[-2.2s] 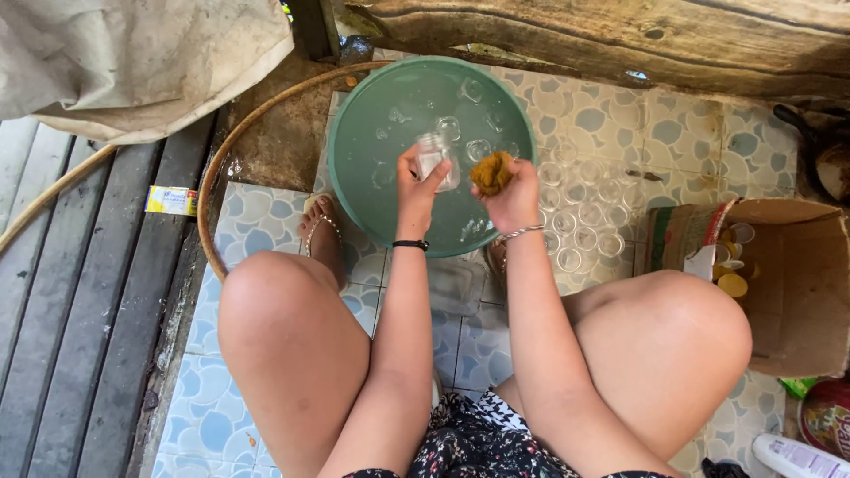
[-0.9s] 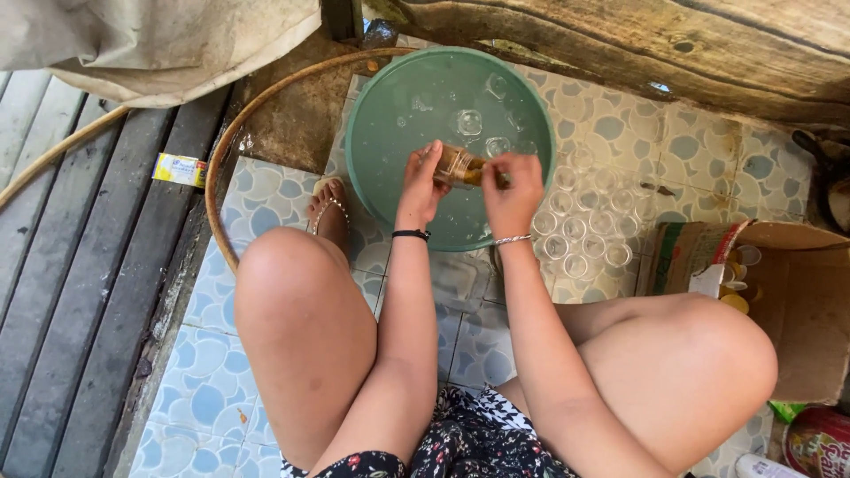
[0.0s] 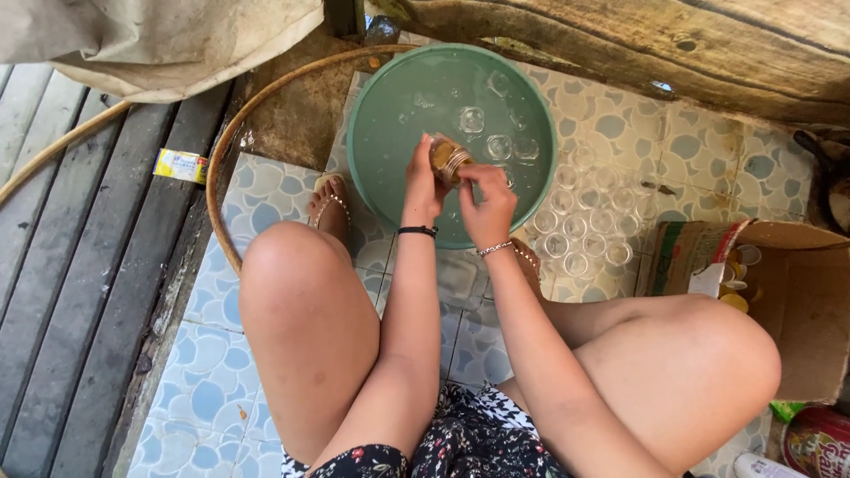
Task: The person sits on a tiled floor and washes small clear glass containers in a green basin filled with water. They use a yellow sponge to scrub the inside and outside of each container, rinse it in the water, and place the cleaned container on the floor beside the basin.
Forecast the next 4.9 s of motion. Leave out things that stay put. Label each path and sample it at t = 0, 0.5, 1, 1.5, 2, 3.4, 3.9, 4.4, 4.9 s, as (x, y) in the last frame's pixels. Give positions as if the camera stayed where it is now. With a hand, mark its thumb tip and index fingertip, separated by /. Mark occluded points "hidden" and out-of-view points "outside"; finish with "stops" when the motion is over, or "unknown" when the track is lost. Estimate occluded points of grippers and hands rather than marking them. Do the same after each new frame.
small clear glass jar: (449, 159) (455, 166) (463, 165) (456, 191) (474, 160) (464, 152) (468, 167) (471, 182) (484, 183)
yellow sponge: (448, 158) (454, 159) (460, 159) (469, 159) (477, 158) (518, 139) (501, 148) (486, 156) hidden
left hand: (427, 129)/(432, 136) (443, 141)/(445, 151) (460, 150)/(456, 133) (450, 165)/(445, 180) (477, 144)/(473, 129) (493, 170)/(449, 145) (486, 176)/(460, 145) (494, 193)/(484, 186) (505, 190)/(502, 182)
right hand: (466, 180)/(463, 182) (453, 221)/(452, 177) (471, 191)/(487, 172) (458, 225)/(444, 194) (485, 168)/(490, 181) (518, 119)/(544, 106) (454, 132)/(470, 142) (485, 116)/(478, 136) (491, 116)/(486, 137)

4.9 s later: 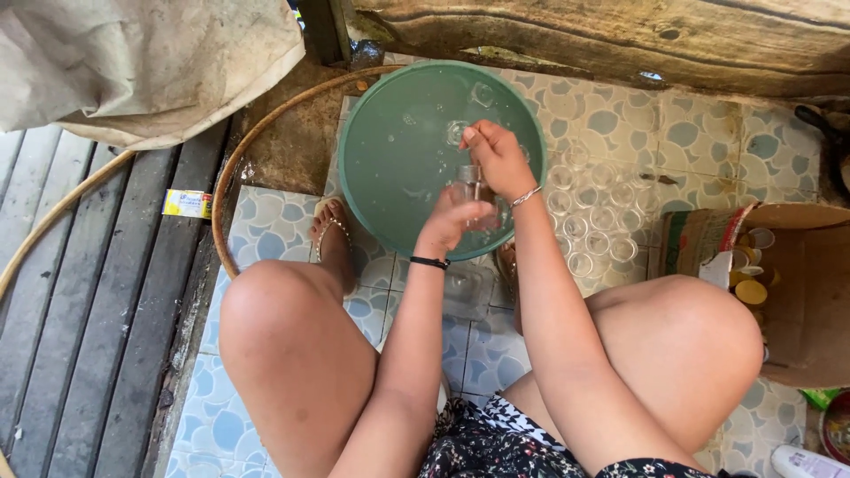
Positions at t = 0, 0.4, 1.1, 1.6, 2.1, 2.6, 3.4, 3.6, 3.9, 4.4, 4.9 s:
small clear glass jar: (469, 194) (468, 192) (467, 189) (468, 189) (456, 174) (440, 176) (419, 179) (422, 190) (421, 184) (439, 173) (428, 164)
yellow sponge: hidden hidden hidden (488, 178) (489, 145) (434, 171) (460, 211) (459, 213) (468, 214) (491, 188) (473, 205)
left hand: (489, 198)/(487, 191) (475, 195)/(449, 168) (483, 199)/(476, 172) (483, 196)/(458, 141) (423, 156)/(443, 162) (408, 162)/(441, 160) (451, 196)/(417, 188) (445, 204)/(408, 195) (444, 203)/(410, 180) (430, 158)/(426, 160) (431, 159)/(425, 159)
right hand: (468, 129)/(466, 150) (462, 152)/(469, 143) (473, 131)/(467, 135) (468, 132)/(455, 127) (510, 122)/(502, 128) (439, 173)/(443, 158) (451, 219)/(451, 201) (448, 220)/(451, 203) (459, 209)/(464, 195) (508, 162)/(504, 163) (476, 192)/(476, 186)

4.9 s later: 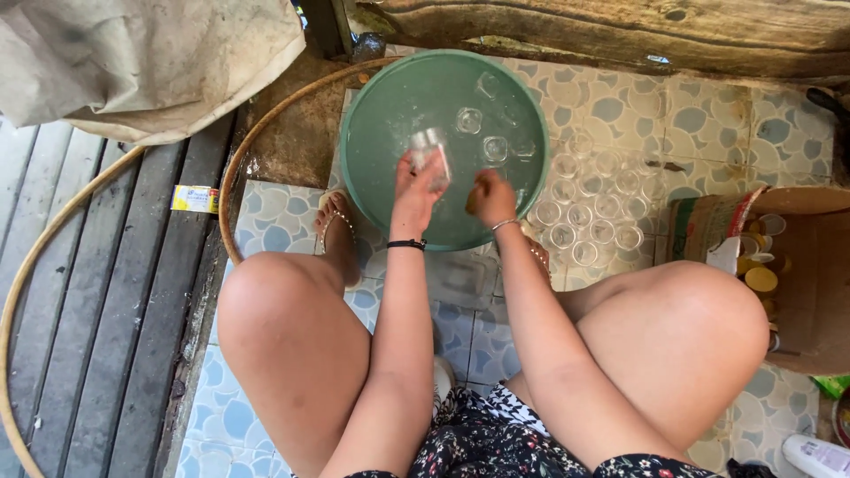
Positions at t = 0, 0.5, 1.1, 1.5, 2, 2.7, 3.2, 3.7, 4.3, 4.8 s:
small clear glass jar: (429, 157) (426, 200) (436, 179) (439, 188) (446, 179) (441, 190) (450, 183) (448, 191) (450, 178) (444, 175)
yellow sponge: (475, 198) (468, 202) (466, 166) (452, 186) hidden hidden (446, 182) (444, 196) (452, 181) (436, 177)
left hand: (431, 152)/(426, 152) (423, 220)/(432, 193) (452, 183)/(433, 157) (422, 166)/(418, 155) (423, 155)/(420, 162) (426, 160)/(428, 173) (442, 156)/(440, 162) (433, 161)/(435, 178) (433, 154)/(446, 162) (426, 154)/(426, 166)
right hand: (479, 185)/(479, 179) (467, 198)/(480, 185) (467, 160)/(471, 158) (460, 189)/(456, 171) (451, 228)/(446, 187) (442, 220)/(438, 192) (446, 214)/(439, 196) (452, 230)/(447, 191) (457, 199)/(457, 209) (462, 208)/(445, 176)

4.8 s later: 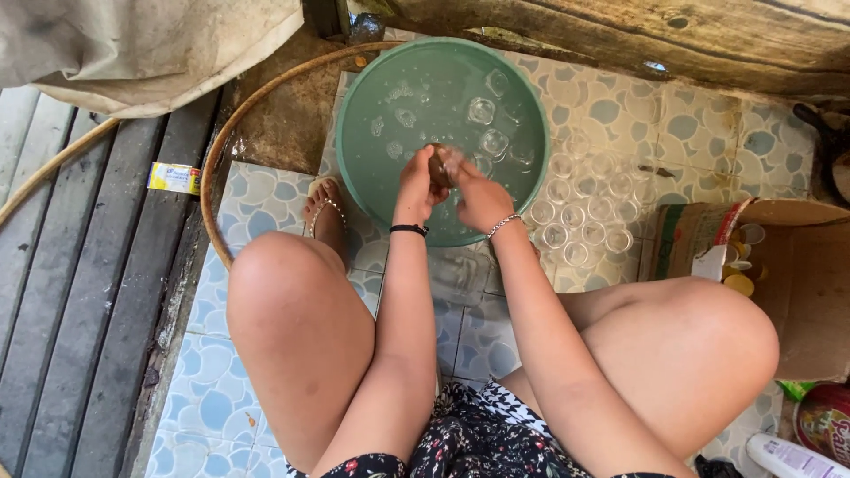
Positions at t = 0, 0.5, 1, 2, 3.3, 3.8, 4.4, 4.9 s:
yellow sponge: (440, 167) (446, 162) hidden hidden (454, 154) (442, 171) (451, 153) (450, 160)
left hand: (430, 143)/(428, 155) (431, 144)/(438, 134) (436, 149)/(437, 163) (449, 142)/(436, 160) (444, 147)/(456, 150) (427, 143)/(439, 153) (448, 148)/(447, 148) (443, 144)/(430, 157)
right hand: (465, 200)/(449, 166) (448, 182)/(446, 153) (454, 216)/(438, 173) (441, 203)/(442, 193) (476, 178)/(488, 182) (455, 202)/(454, 186) (465, 185)/(483, 184) (442, 218)/(455, 205)

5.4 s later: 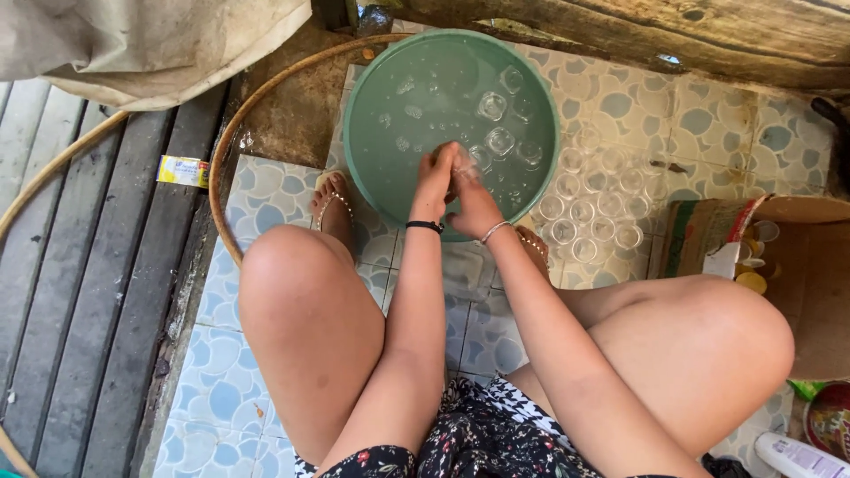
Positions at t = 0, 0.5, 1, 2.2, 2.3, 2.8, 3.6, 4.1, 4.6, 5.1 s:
small clear glass jar: (461, 166) (454, 166) (450, 167) (452, 155) (458, 155) (478, 156) (470, 166) (473, 172) (477, 171) (483, 170)
yellow sponge: (452, 161) (452, 166) (446, 163) (489, 134) (498, 127) hidden hidden hidden hidden hidden
left hand: (453, 140)/(441, 151) (443, 142)/(441, 148) (437, 141)/(430, 157) (430, 136)/(435, 137) (435, 137)/(437, 134) (481, 155)/(467, 135) (489, 185)/(450, 126) (474, 170)/(486, 154) (494, 168)/(447, 106) (493, 171)/(491, 156)
right hand: (452, 220)/(450, 171) (459, 173)/(462, 162) (458, 187)/(443, 173) (509, 147)/(494, 122) (511, 140)/(502, 114) (499, 97)/(506, 123) (472, 116)/(473, 102) (483, 113)/(483, 107) (449, 107)/(477, 107) (479, 110)/(477, 97)

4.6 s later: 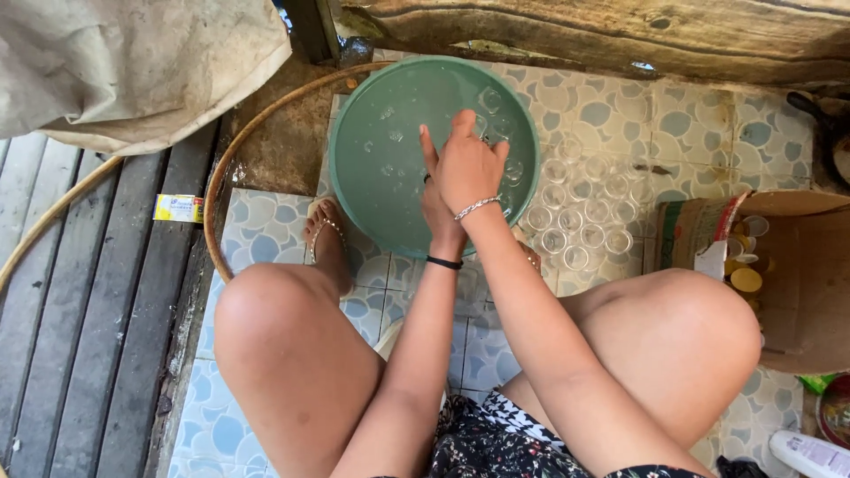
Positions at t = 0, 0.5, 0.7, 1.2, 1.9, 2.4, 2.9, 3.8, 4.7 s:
small clear glass jar: (462, 187) (466, 185) (461, 180) (462, 190) (447, 175) (426, 179) (414, 174) (429, 192) (422, 182)
yellow sponge: hidden hidden hidden hidden (467, 151) (430, 171) (446, 212) (486, 219) (498, 215)
left hand: (478, 182)/(428, 125) (476, 186)/(473, 171) (447, 177)/(483, 176) (471, 188)/(465, 148) (422, 159)/(444, 169) (404, 162)/(430, 160) (407, 154)/(398, 167) (445, 208)/(414, 187) (439, 178)/(412, 178)
right hand: (429, 126)/(457, 124) (459, 127)/(456, 115) (467, 122)/(468, 112) (464, 137)/(461, 124) (478, 139)/(474, 125) (436, 169)/(435, 157) (457, 203)/(454, 198) (485, 202)/(484, 196) (502, 198)/(501, 194)

